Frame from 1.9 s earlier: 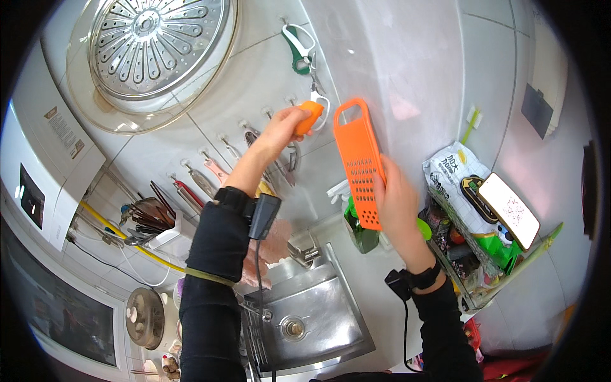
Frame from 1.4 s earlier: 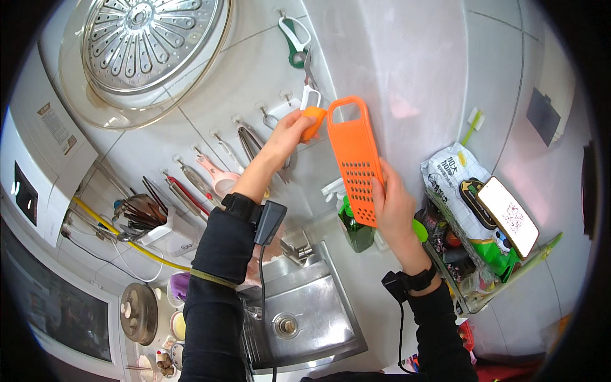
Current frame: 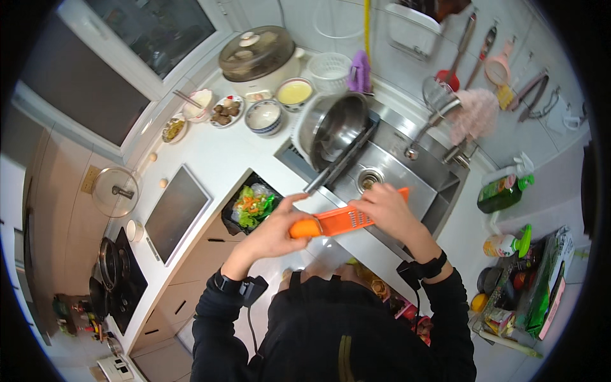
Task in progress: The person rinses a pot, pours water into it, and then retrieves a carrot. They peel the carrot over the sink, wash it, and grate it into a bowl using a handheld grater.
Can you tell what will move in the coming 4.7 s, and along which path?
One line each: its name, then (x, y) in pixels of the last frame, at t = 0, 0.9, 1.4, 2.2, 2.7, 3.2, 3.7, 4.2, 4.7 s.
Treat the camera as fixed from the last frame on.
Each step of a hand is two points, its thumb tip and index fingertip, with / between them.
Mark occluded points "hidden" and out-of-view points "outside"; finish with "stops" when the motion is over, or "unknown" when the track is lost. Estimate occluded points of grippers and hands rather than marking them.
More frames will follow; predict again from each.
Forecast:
orange handheld grater: (346, 219) (190, 204) (141, 264) (135, 231) (167, 182) (182, 181) (223, 171) stops
peeled carrot piece: (305, 229) (193, 227) (154, 279) (143, 252) (168, 208) (179, 205) (218, 189) (222, 184) (211, 183)
small white bowl with dark rim: (135, 231) (135, 231) (135, 231) (155, 207) (229, 193) (221, 169) (213, 172) stops
left hand: (308, 241)/(316, 223) (193, 227)/(199, 224) (152, 276)/(156, 274) (143, 251)/(146, 248) (166, 207)/(173, 204) (179, 203)/(185, 202) (215, 184)/(223, 188) (219, 181)/(226, 183) (211, 182)/(217, 179)
right hand: (366, 211)/(353, 205) (227, 212)/(224, 202) (161, 230)/(158, 224) (175, 214)/(169, 212) (238, 209)/(238, 206) (236, 185)/(235, 183) (243, 182)/(240, 175) (233, 193)/(233, 184) (230, 191)/(230, 182)

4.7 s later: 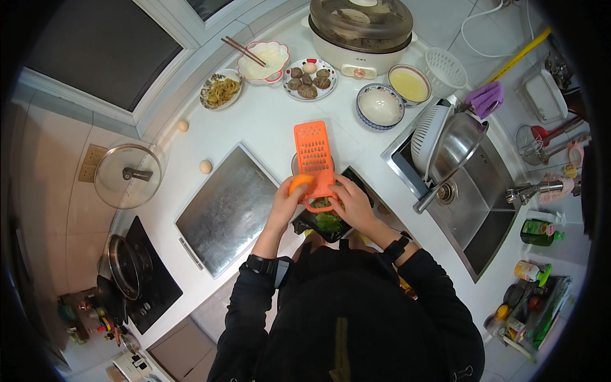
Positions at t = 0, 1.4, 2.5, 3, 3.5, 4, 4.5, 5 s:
peeled carrot piece: (301, 183) (317, 161) (316, 161) (317, 172) (313, 158) (319, 169) (313, 165) (316, 162)
left hand: (304, 185)/(306, 177) (310, 182)/(315, 192) (308, 182)/(311, 190) (307, 182)/(310, 189) stops
right hand: (332, 200)/(332, 188) (321, 170)/(318, 154) (323, 174)/(318, 158) (323, 176)/(320, 163) (322, 170)/(317, 158) (324, 176)/(317, 162) (315, 172)/(318, 158) (318, 170)/(319, 163)

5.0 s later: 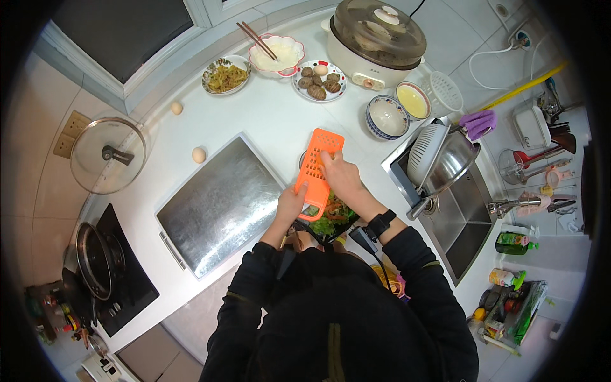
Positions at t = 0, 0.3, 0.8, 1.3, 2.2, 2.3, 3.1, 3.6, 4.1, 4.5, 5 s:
orange handheld grater: (316, 173) (316, 174) (316, 172) (317, 173) (320, 161) (320, 159) (317, 151) (314, 155) (307, 150) (312, 162) (319, 169)
peeled carrot piece: (323, 162) (324, 161) hidden hidden (333, 166) (327, 168) (327, 179) (320, 179) (330, 172) (337, 165) (321, 176)
left hand: (305, 184)/(303, 188) (306, 185)/(304, 189) (306, 184)/(302, 190) (307, 180)/(302, 190) (306, 177)/(292, 186) (306, 177)/(291, 185) (303, 172)/(287, 179) (300, 173)/(286, 180) (296, 172)/(281, 180) (298, 174)/(296, 186) (306, 182)/(307, 191)
right hand: (323, 170)/(326, 164) (327, 169)/(327, 162) (325, 173)/(322, 164) (323, 168)/(322, 162) (332, 173)/(336, 157) (328, 177)/(331, 160) (324, 185)/(327, 163) (318, 187)/(317, 164) (330, 179)/(336, 164) (339, 168)/(343, 162) (321, 180)/(325, 169)

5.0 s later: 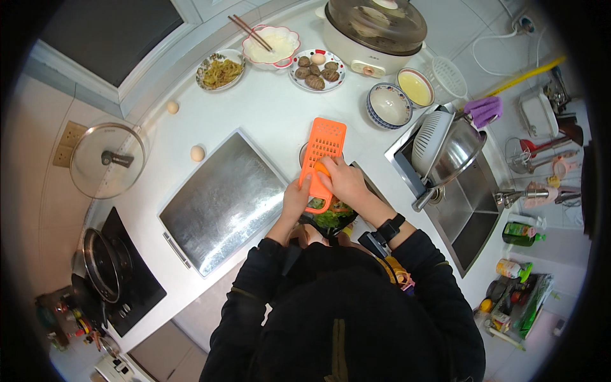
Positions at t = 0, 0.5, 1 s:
peeled carrot piece: (322, 169) (323, 164) (324, 150)
right hand: (322, 173)/(326, 162) (324, 163)/(326, 152) (324, 157)/(327, 147)

